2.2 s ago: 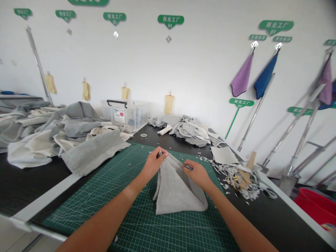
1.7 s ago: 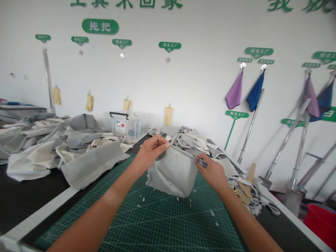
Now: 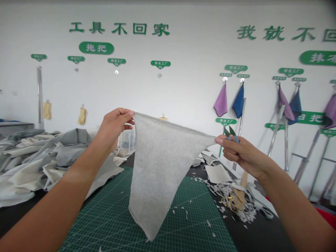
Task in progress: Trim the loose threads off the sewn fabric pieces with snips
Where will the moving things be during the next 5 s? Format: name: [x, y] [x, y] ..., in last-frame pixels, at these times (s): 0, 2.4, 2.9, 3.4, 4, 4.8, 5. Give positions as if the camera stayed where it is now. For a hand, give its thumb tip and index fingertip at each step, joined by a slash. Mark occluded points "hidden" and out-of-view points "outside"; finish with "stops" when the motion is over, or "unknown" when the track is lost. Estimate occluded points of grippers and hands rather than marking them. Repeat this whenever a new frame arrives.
light grey fabric piece: [164, 165] hidden [90, 171] stops
darker grey fabric piece: [190, 161] [190, 161] [190, 161] [188, 160] [181, 166] [177, 215] [171, 220]
blue-handled thread snips: [232, 135] [187, 178] [195, 165] [191, 164] [191, 151] [185, 184] [185, 191]
right hand: [217, 140]/[220, 145] [184, 177]/[183, 183] [194, 167]/[194, 166] [191, 164]/[192, 163] [187, 152]/[192, 157] [178, 181]/[180, 190] [178, 187]/[179, 197]

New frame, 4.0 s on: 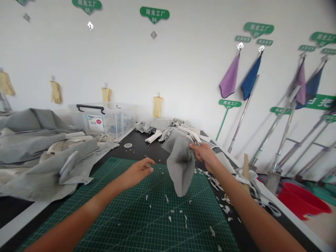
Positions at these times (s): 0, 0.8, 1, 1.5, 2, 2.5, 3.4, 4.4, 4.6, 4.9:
darker grey fabric piece: [180, 161] outside outside [160, 211] [144, 237] [144, 240] [144, 237] [152, 233] [152, 229] [158, 234]
blue-handled thread snips: [195, 142] [189, 200] [188, 208] [199, 186] [188, 195] [190, 208] [189, 204] [204, 206] [209, 206] [229, 193]
left hand: [153, 170]/[155, 166] [182, 243]/[170, 227] [175, 221]/[170, 222] [140, 191]/[141, 196] [123, 208]/[130, 196] [135, 213]/[143, 210] [119, 202]/[126, 198] [127, 202]/[134, 195] [127, 196]/[133, 188] [126, 193]/[134, 183]
right hand: [190, 144]/[195, 150] [179, 195]/[181, 206] [178, 203]/[179, 216] [194, 192]/[198, 204] [184, 199]/[182, 201] [188, 210]/[193, 223] [186, 207]/[185, 200] [202, 217]/[206, 218] [205, 215]/[211, 218] [216, 198]/[220, 201]

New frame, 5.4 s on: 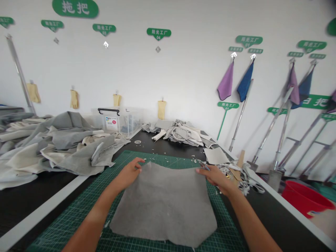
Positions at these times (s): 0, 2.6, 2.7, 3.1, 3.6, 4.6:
darker grey fabric piece: [167, 203] [162, 192] [164, 194] [172, 201] [168, 202] [168, 203]
blue-handled thread snips: [204, 166] [199, 174] [201, 172] [205, 167] [170, 162] [165, 165]
right hand: [198, 169]/[204, 175] [196, 175]/[199, 180] unknown

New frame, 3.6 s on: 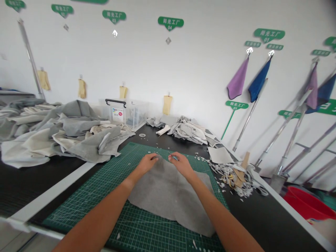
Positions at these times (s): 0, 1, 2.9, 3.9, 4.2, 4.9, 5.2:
darker grey fabric piece: [171, 195] [171, 196] [173, 194] [165, 188] [163, 189] [165, 192] [165, 192]
blue-handled thread snips: [175, 157] [170, 159] hidden [195, 170] stops
left hand: [158, 159]/[160, 160] [161, 158]/[163, 159] [158, 158]/[159, 160] [173, 164]/[174, 162] [182, 166]/[181, 163] [187, 168]/[188, 167] [188, 168]/[189, 166]

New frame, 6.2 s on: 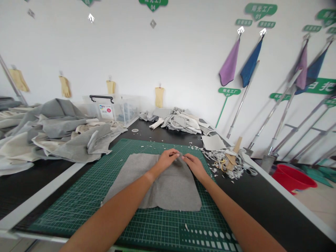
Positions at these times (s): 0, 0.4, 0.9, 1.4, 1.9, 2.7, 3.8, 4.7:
darker grey fabric piece: [158, 183] [158, 183] [158, 182] [158, 183] [158, 183] [158, 183] [156, 180] [157, 163]
blue-handled thread snips: [186, 157] [186, 157] [186, 157] [185, 157] [185, 157] [185, 157] [186, 162] [197, 148]
left hand: [180, 155]/[180, 155] [180, 154]/[180, 155] [180, 155]/[181, 157] [180, 155]/[181, 157] [180, 155]/[180, 156] [180, 155]/[181, 156] [169, 145]/[170, 145] [154, 126]/[155, 126]
right hand: [184, 157]/[184, 162] [185, 155]/[187, 163] [184, 156]/[186, 163] [184, 156]/[186, 163] [183, 156]/[184, 162] [184, 155]/[186, 162] [180, 165]/[184, 169] [193, 152]/[198, 157]

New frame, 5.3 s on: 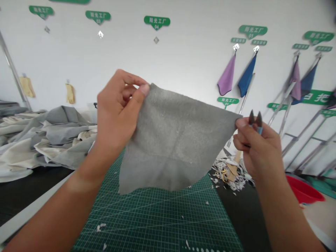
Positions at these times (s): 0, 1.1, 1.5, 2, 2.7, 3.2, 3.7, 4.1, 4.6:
darker grey fabric piece: [173, 140] [157, 205] stops
blue-handled thread snips: [256, 123] [193, 165] [194, 166] [192, 166] [191, 167] [190, 167] [189, 167] [189, 167] [191, 168]
left hand: [148, 87]/[147, 87] [179, 159]/[180, 155] [184, 165]/[184, 164] stops
right hand: [237, 123]/[240, 125] [189, 164]/[191, 170] [190, 165]/[190, 170] [190, 166]/[189, 169] [189, 165]/[191, 173] [188, 166]/[190, 173] [187, 166]/[189, 172] [187, 165]/[189, 172] [190, 168]/[192, 169]

